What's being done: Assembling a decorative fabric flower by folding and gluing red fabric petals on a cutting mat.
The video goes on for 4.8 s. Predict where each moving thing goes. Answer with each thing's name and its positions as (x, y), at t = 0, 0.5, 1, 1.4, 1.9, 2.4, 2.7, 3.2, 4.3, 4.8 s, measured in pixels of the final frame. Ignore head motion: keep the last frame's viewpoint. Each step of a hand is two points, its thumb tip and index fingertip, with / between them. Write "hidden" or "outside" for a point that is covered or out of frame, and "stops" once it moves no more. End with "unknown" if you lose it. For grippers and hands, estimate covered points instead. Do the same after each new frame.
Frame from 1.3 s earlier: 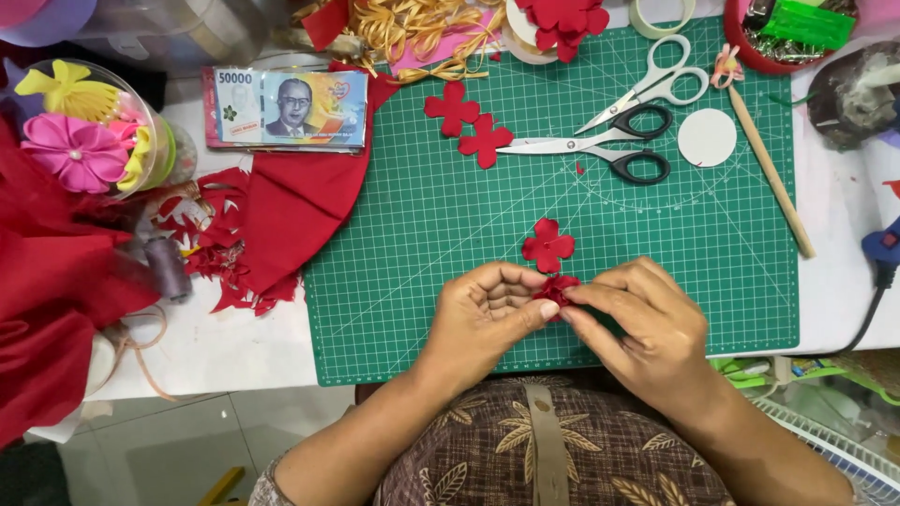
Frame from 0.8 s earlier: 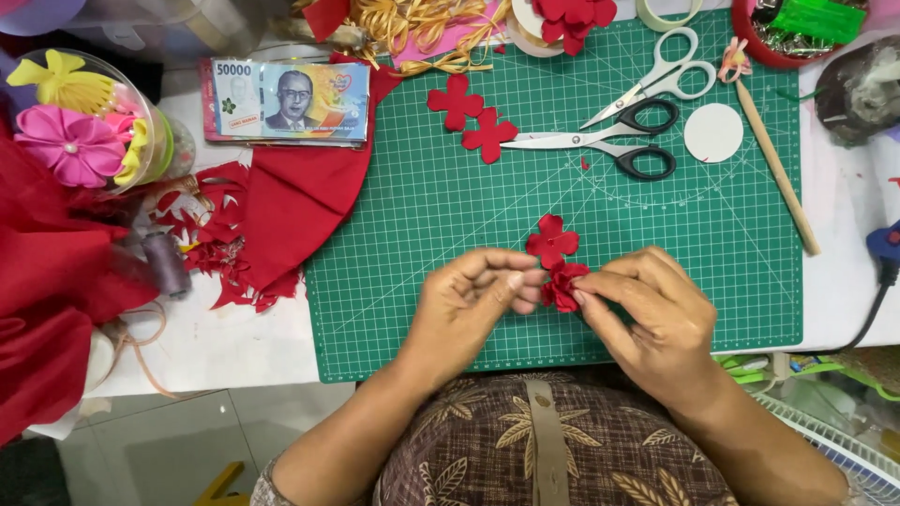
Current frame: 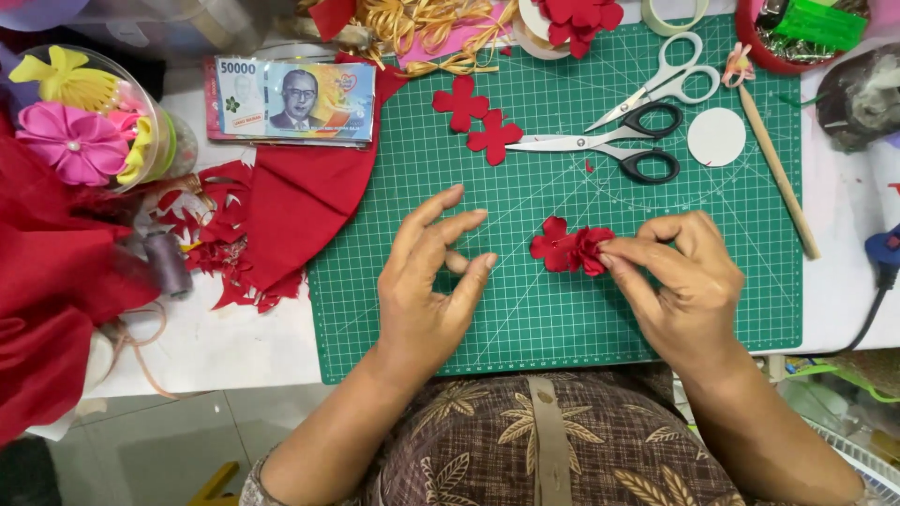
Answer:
layered red fabric flower: (591, 250) (579, 248) (572, 251) (572, 244) (568, 245) (566, 249) (573, 247) (597, 243) (588, 255) (583, 257)
left hand: (489, 256)/(481, 225) (521, 273)/(519, 252) (519, 275)/(517, 249) (520, 278)/(517, 249) (520, 276)/(519, 251) (518, 278)/(525, 250) (517, 278)/(524, 251) (530, 277)/(525, 242) (538, 255)/(526, 254) (533, 258)/(524, 256)
right hand: (604, 250)/(608, 243) (593, 247)/(595, 244) (589, 250)/(588, 238) (589, 240)/(585, 230) (582, 244)/(584, 231) (582, 246)/(586, 243) (589, 244)/(588, 233) (609, 240)/(613, 239) (601, 251)/(606, 246) (595, 251)/(596, 247)

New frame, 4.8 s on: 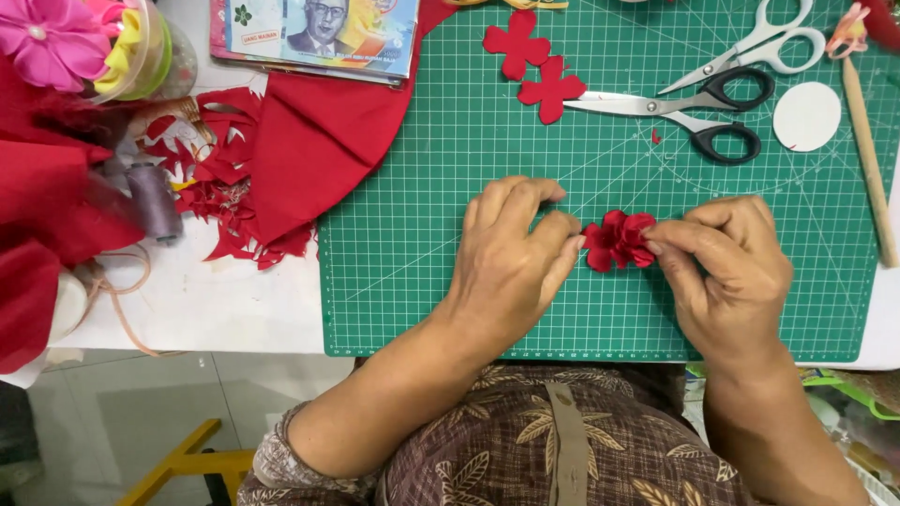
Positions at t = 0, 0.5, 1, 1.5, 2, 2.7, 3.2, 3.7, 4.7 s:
layered red fabric flower: (633, 240) (629, 242) (640, 244) (641, 242) (631, 242) (618, 242) (631, 240) (617, 241) (614, 241)
right hand: (648, 234)/(650, 230) (644, 238)/(649, 233) (650, 238)/(656, 233) (651, 234)/(656, 230) (644, 236)/(652, 238) (633, 235)/(638, 239) (646, 235)/(652, 231) (635, 234)/(639, 239) (630, 234)/(635, 241)

